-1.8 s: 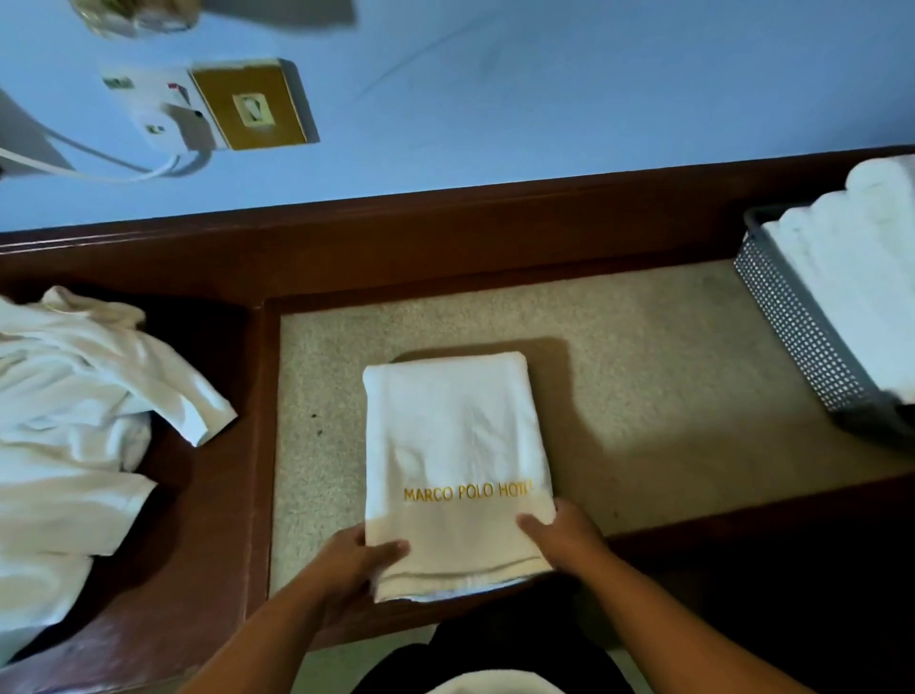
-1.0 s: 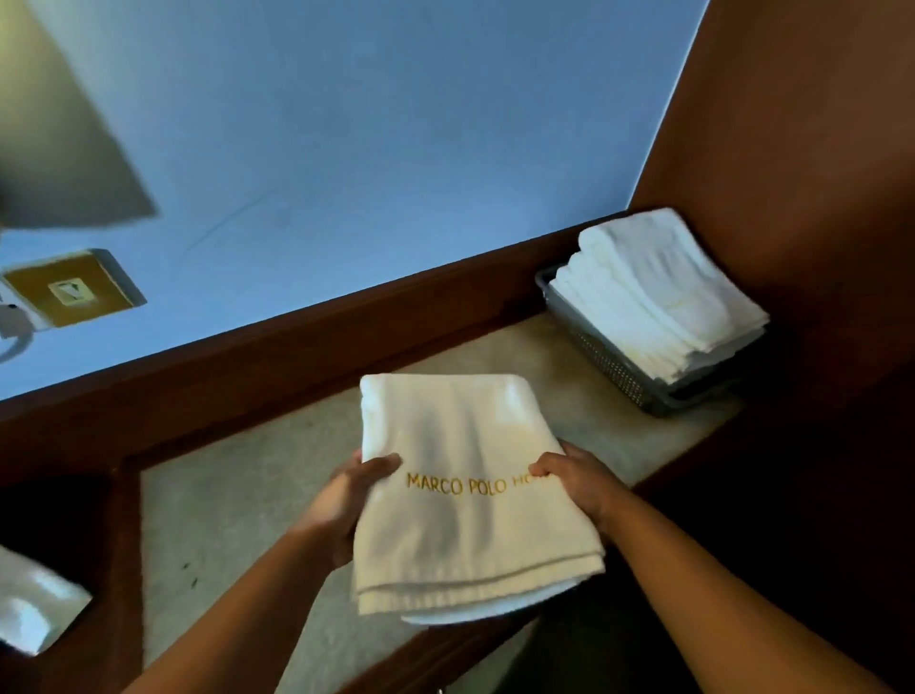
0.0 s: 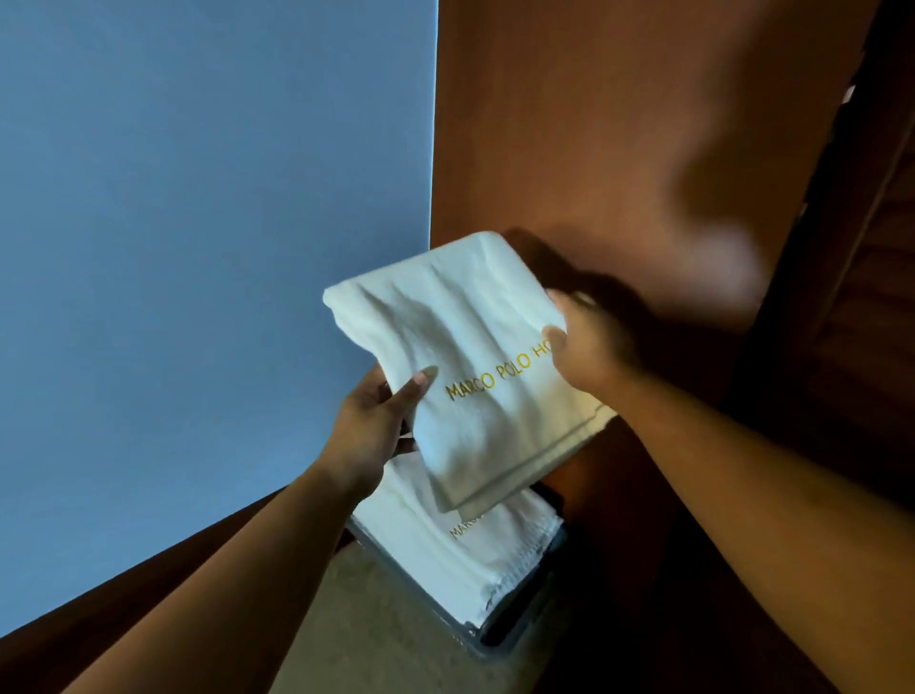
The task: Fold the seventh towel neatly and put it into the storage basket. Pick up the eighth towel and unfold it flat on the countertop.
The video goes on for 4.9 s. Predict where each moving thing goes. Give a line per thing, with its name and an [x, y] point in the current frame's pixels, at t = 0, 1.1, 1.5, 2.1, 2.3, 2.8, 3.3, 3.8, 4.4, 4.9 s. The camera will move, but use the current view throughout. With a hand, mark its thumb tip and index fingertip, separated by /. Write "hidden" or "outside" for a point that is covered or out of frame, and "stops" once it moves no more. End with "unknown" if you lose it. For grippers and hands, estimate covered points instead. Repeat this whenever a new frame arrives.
folded white towel with gold lettering: [472, 369] [462, 483] stops
left hand: [430, 371]/[431, 364] [437, 454]/[408, 414] [461, 448]/[460, 426] [463, 448]/[455, 426] [463, 448]/[455, 427] [465, 455]/[456, 433] [500, 561]/[449, 494] [447, 471]/[406, 419] outside unknown
right hand: [550, 329]/[554, 290] [501, 461]/[487, 424] [483, 471]/[492, 449] [478, 480]/[493, 451] [478, 482]/[495, 452] [487, 494]/[507, 472] [497, 496]/[528, 481] [502, 466]/[517, 424] outside/[412, 624] unknown

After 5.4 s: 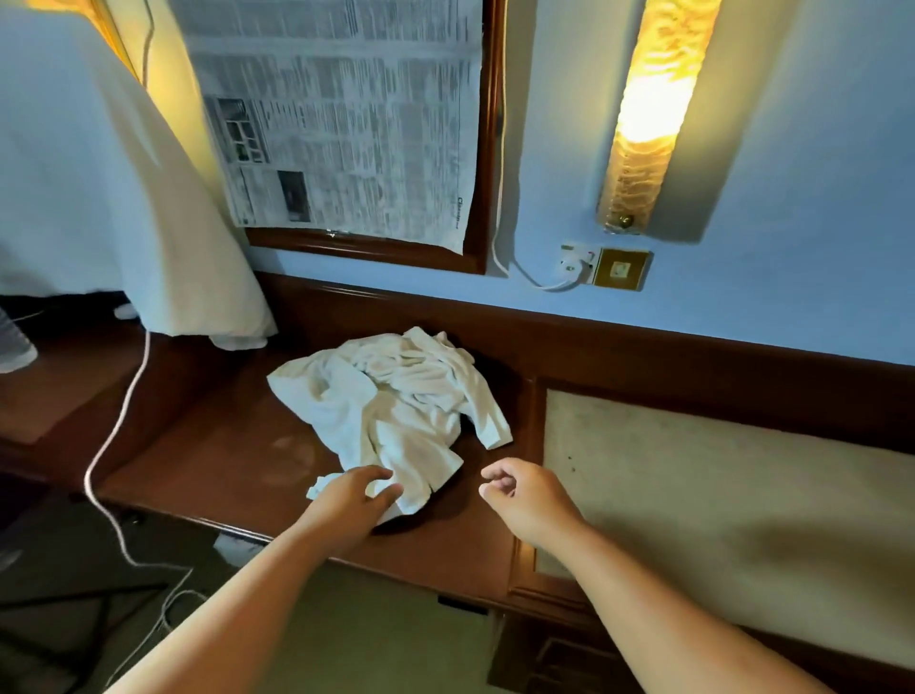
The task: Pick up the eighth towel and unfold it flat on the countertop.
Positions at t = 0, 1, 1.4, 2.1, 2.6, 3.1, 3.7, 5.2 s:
plain white towel: [375, 425] [355, 412] [383, 357] [506, 274] [500, 224] [473, 189] [500, 243] [487, 304]
left hand: [401, 487]/[391, 475] [295, 403]/[301, 395] [386, 316]/[404, 282] [475, 93]/[465, 105] [462, 156]/[463, 173] outside [318, 192]/[324, 204] [510, 155]/[481, 158]
right hand: [483, 484]/[480, 476] [355, 426]/[364, 427] [397, 281]/[390, 280] [511, 159]/[541, 118] [590, 14]/[580, 24] [529, 64]/[534, 66] [606, 40]/[606, 48] [536, 171]/[541, 195]

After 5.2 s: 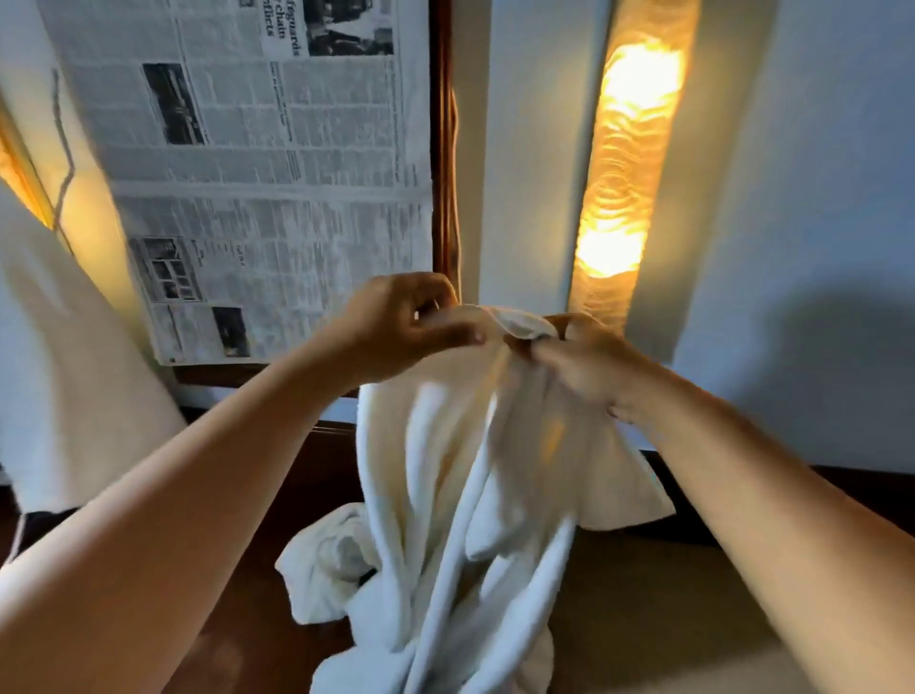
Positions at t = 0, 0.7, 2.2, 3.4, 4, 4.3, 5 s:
plain white towel: [465, 501] outside hidden hidden hidden hidden outside
left hand: [481, 332]/[446, 335] [756, 367]/[736, 404] outside unknown
right hand: [512, 343]/[521, 368] outside unknown

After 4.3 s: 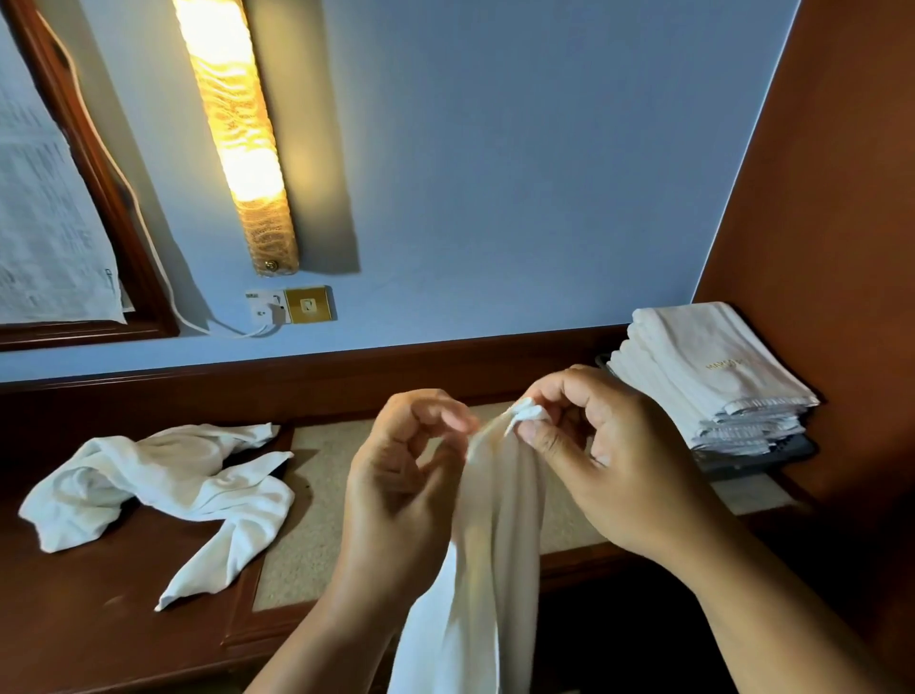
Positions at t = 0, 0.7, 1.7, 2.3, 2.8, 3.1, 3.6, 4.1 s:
plain white towel: [486, 572] [490, 622] outside outside [405, 640] [350, 640] [365, 598] [450, 607]
left hand: [453, 443]/[462, 433] [404, 568]/[408, 560] outside [308, 597]/[306, 587] [388, 511]/[396, 520] [355, 515]/[365, 508] [324, 425]/[353, 428] [265, 491]/[274, 493]
right hand: [523, 419]/[519, 415] [543, 438]/[524, 431] [597, 552]/[586, 541] [509, 518]/[502, 502] [414, 538]/[425, 532] [408, 538]/[411, 548] [422, 633]/[440, 635] [594, 604]/[601, 589]

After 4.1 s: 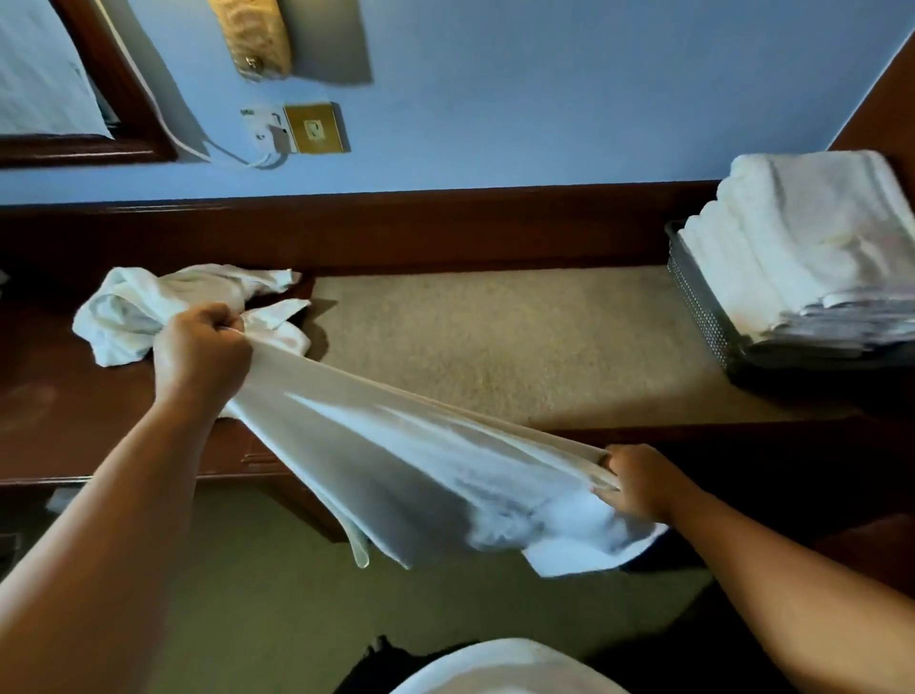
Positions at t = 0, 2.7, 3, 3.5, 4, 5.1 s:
plain white towel: [429, 472] [463, 352] [456, 367] [445, 351] [470, 353] [471, 358]
left hand: [224, 337]/[239, 340] [354, 263]/[327, 258] [445, 336]/[441, 325] [528, 420]/[529, 406] [531, 454]/[536, 427] [346, 448]/[328, 434]
right hand: [589, 488]/[602, 474] [580, 279]/[598, 277] [600, 352]/[628, 356] [638, 446]/[643, 455] [655, 497]/[670, 504] [529, 430]/[519, 420]

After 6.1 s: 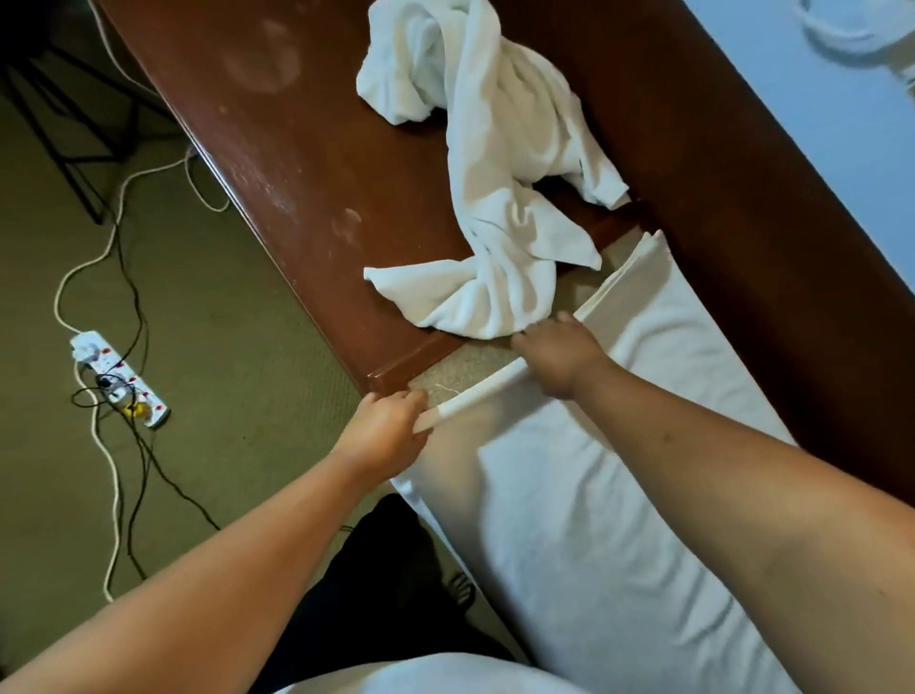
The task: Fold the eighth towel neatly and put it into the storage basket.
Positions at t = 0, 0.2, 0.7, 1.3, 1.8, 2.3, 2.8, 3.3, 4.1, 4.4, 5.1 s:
plain white towel: [608, 494] [640, 532] [652, 573] [665, 586] [669, 579] [669, 579] [669, 579] [669, 579] [669, 579] [669, 579] [647, 579]
left hand: [427, 426]/[423, 418] [445, 489]/[446, 484] outside [437, 658]/[421, 659] [341, 625]/[353, 589] [529, 605]/[554, 560] [640, 526]/[636, 469] [742, 399]/[747, 355] [685, 499]/[714, 455] [615, 632]/[634, 579] [553, 621]/[571, 578]
right hand: [543, 359]/[526, 346] [633, 373]/[611, 352] [782, 600]/[817, 541] [528, 688]/[533, 681] outside [573, 653]/[604, 613] [661, 528]/[703, 505] [761, 448]/[802, 441] [738, 686]/outside outside outside

